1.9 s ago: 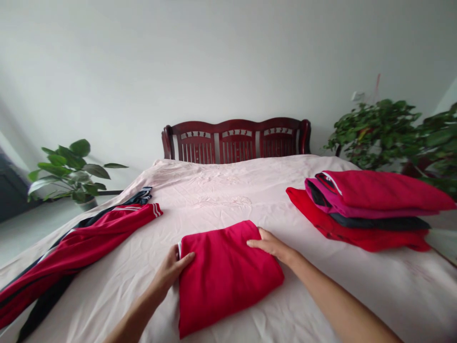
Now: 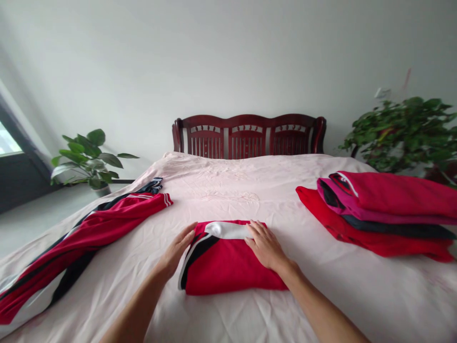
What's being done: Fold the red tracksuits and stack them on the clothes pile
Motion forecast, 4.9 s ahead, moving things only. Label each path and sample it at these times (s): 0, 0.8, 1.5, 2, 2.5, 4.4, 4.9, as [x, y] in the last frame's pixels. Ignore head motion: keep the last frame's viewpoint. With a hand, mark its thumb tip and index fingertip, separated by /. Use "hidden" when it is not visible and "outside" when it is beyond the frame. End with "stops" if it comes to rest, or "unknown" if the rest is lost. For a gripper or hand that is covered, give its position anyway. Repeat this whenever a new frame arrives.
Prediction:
folded red track jacket with white collar: [232, 261] [232, 260] [231, 259] [233, 258] [241, 241] hidden hidden
left hand: [195, 229]/[201, 223] [194, 247]/[192, 251] [192, 229]/[189, 226] [212, 237]/[210, 236] [215, 261]/[233, 262] unknown
right hand: [246, 238]/[247, 224] [248, 236]/[255, 222] [248, 236]/[256, 222] [249, 234]/[253, 219] [269, 225]/[264, 226] unknown

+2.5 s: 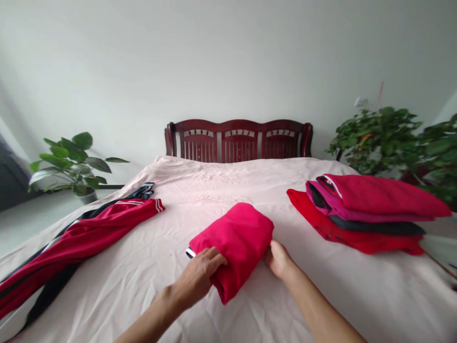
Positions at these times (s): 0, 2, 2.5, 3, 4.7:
folded red track jacket with white collar: [233, 246] hidden hidden [376, 188] [376, 188]
red track jacket with navy sleeves and badge: [80, 241] [80, 241] [80, 241] [80, 241] [106, 232]

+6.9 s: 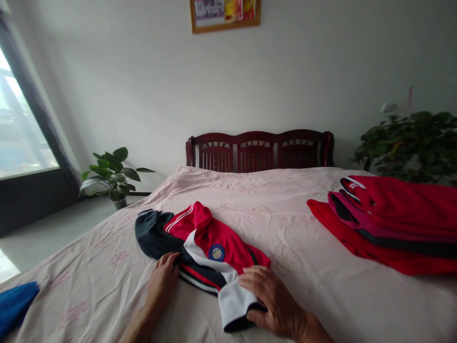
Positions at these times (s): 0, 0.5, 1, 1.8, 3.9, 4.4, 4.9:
red track jacket with navy sleeves and badge: [205, 255] [207, 256] [225, 246] hidden [237, 244] [232, 241] [230, 241]
left hand: [174, 265]/[178, 254] [172, 263]/[175, 250] [173, 267]/[176, 253] [175, 268]/[179, 255] [193, 201]/[188, 197] [186, 225]/[181, 228] [192, 244]/[184, 233]
right hand: [250, 306]/[236, 284] [259, 268]/[252, 267] [299, 249]/[297, 248] unknown

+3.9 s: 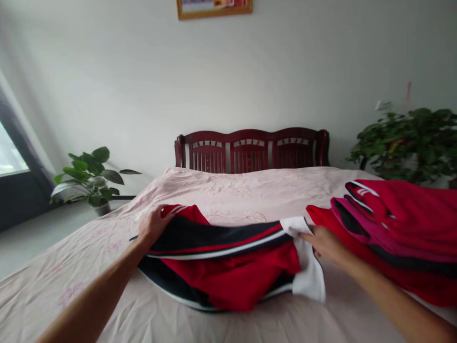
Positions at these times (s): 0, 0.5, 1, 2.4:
red track jacket with navy sleeves and badge: [228, 262] [222, 259] [222, 257] [217, 270]
left hand: [174, 212]/[169, 207] [163, 246]/[157, 249] [170, 270]/[162, 253] [148, 276]/[154, 259]
right hand: [296, 232]/[298, 232] [323, 246]/[317, 240] [230, 334]/[217, 302] [236, 319]/[212, 309]

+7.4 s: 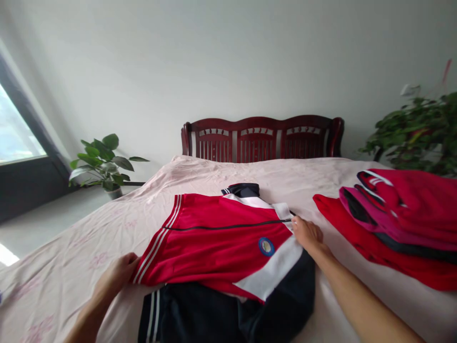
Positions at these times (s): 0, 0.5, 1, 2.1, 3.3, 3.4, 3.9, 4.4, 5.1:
right hand: [295, 223]/[293, 221] [248, 268]/[240, 246] [251, 304]/[247, 296] [260, 225]/[254, 221] [257, 231]/[253, 224] [254, 225]/[253, 215] [266, 226]/[265, 216] [267, 223]/[265, 216] [250, 203]/[246, 202]

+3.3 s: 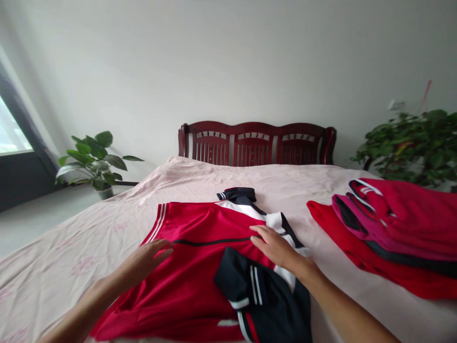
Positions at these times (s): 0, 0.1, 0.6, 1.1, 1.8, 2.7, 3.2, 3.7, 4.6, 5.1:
red track jacket with navy sleeves and badge: [211, 265] [211, 265] [211, 265] [211, 265] [214, 258] [211, 252] [219, 249] [218, 246] [216, 255] [216, 255]
right hand: [252, 236]/[248, 229] [249, 230]/[248, 220] [261, 231]/[260, 221] [262, 229]/[260, 221] [245, 208]/[241, 206] [257, 180]/[254, 176] [278, 203]/[277, 205] [256, 171]/[254, 168] [263, 220]/[265, 212] [276, 245]/[276, 233]

